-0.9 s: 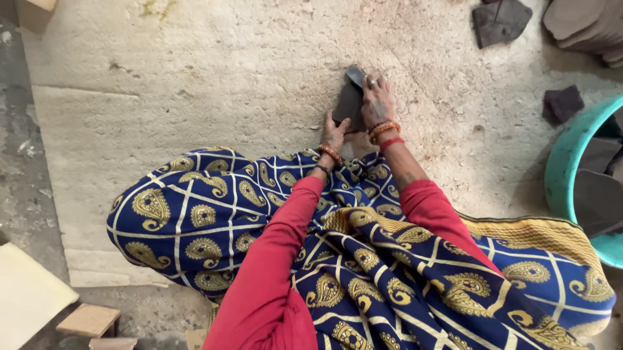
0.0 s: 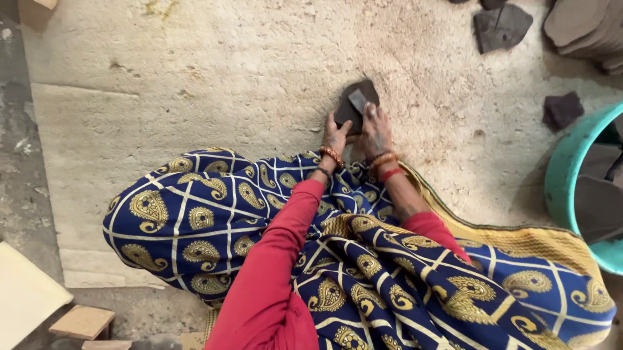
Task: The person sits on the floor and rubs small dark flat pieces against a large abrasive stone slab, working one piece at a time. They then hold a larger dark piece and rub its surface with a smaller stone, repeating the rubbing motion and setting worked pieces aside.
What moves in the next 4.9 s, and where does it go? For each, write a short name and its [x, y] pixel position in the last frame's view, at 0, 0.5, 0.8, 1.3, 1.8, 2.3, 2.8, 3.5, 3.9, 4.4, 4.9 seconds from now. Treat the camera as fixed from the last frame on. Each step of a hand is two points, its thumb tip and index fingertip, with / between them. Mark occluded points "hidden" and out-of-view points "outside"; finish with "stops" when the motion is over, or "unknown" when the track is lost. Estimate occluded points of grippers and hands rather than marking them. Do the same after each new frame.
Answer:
small grey rectangular rubbing stone: [361, 104] [360, 107] [364, 76] [363, 77] [369, 74] [392, 103] [401, 93] [368, 104] [370, 88] [365, 80] [364, 81]
right hand: [347, 133]/[365, 98] [355, 126]/[365, 99] [368, 89]/[365, 65] [367, 89]/[365, 64] [378, 85]/[374, 65] [409, 98]/[412, 90] [401, 102]/[405, 80] [352, 132]/[372, 94] [379, 105]/[374, 78] [374, 92]/[360, 61] [369, 93]/[356, 67]

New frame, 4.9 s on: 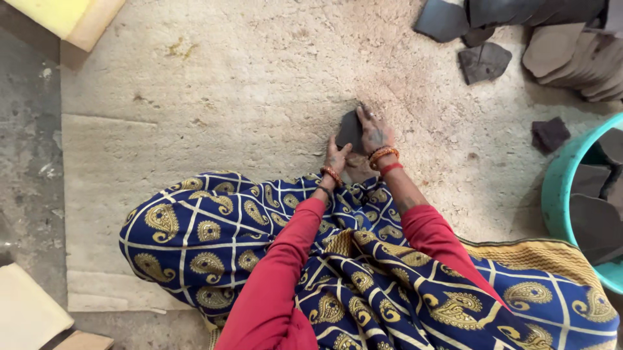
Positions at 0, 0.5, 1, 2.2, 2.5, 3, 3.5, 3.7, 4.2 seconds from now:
small grey rectangular rubbing stone: [363, 113] [363, 116] [364, 128] [361, 115] [356, 130] [356, 134] [356, 138] stops
right hand: [368, 123]/[355, 100] [367, 131]/[357, 108] [366, 142]/[362, 114] [359, 135]/[359, 101] [355, 142]/[353, 113] [357, 139]/[353, 107] [354, 130]/[358, 99] [357, 158]/[356, 125] [351, 158]/[352, 125]

